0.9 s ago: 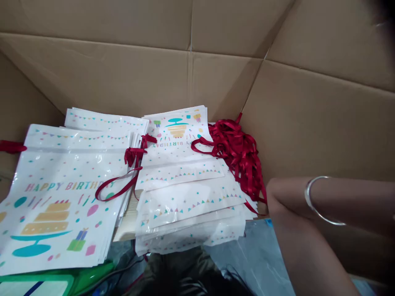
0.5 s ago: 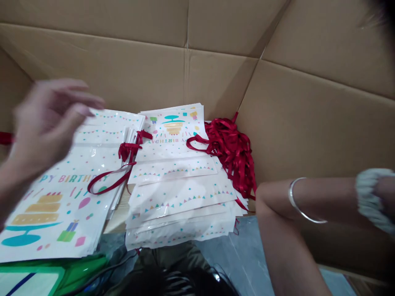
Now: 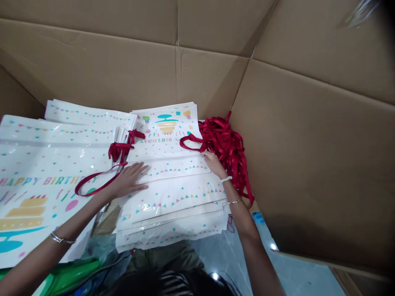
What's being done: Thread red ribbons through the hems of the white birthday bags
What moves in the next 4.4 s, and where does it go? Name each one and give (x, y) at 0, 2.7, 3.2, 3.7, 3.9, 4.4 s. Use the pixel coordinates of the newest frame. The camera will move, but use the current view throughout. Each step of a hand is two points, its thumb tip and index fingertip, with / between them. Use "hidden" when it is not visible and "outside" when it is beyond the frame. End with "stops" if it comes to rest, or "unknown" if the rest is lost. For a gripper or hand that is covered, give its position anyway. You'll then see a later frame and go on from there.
white birthday bag: (168, 145) (158, 200) (165, 191) (160, 192) (158, 190) (154, 190)
red ribbon: (96, 191) hidden (50, 176) (50, 176) (50, 176) (53, 184)
right hand: (206, 155)/(200, 154) (195, 140)/(198, 143) (201, 148)/(203, 148) (202, 146)/(203, 146) (203, 146)/(204, 146) (199, 147)/(200, 146)

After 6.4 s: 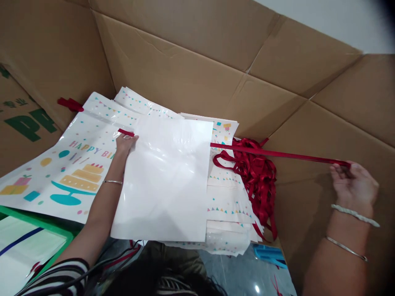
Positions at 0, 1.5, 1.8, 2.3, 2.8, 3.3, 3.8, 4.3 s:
white birthday bag: (167, 179) (165, 188) stops
red ribbon: (275, 154) (208, 153) (196, 169) (190, 166) (193, 167) (196, 169) stops
thin metal threading needle: hidden hidden (207, 168) (223, 179) (214, 173) (219, 177) (219, 179) (217, 180)
left hand: (138, 137)/(133, 136) (188, 147)/(182, 145) (186, 148)/(182, 146) (180, 145)/(179, 145) (181, 148)/(181, 139) (184, 148)/(183, 140) (179, 145)/(181, 139) (181, 151)/(178, 153)

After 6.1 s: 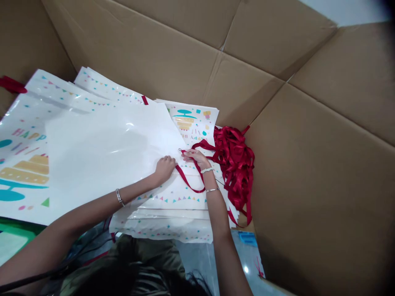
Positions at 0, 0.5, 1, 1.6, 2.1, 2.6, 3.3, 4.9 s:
white birthday bag: (108, 158) (110, 156) (112, 154) (111, 154) (112, 150) (114, 150) stops
red ribbon: hidden (194, 190) (192, 188) (188, 182) (187, 183) (187, 184) (189, 185) (191, 186)

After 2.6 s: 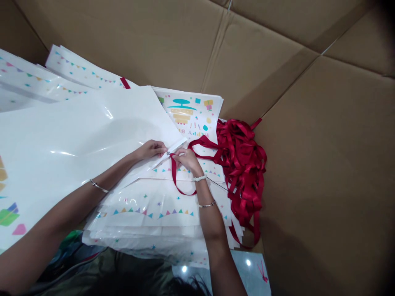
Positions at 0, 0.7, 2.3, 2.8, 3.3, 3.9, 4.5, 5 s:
right hand: (171, 157)/(174, 159) (176, 159)/(179, 159) (178, 154)/(184, 156) (177, 156)/(182, 157) (172, 156)/(178, 157) stops

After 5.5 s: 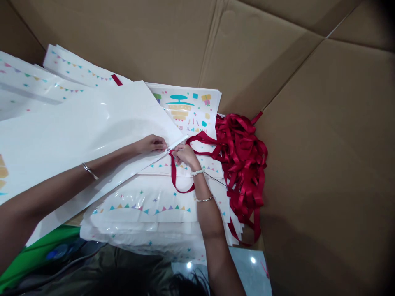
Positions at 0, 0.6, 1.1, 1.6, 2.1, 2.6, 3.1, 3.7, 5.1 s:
right hand: (171, 155)/(174, 155) (177, 155)/(178, 156) (180, 154)/(182, 154) (179, 153)/(182, 153) (179, 153)/(182, 153) (177, 153)/(182, 154) (177, 154)/(182, 154) (176, 153)/(179, 154) (174, 153)/(172, 152)

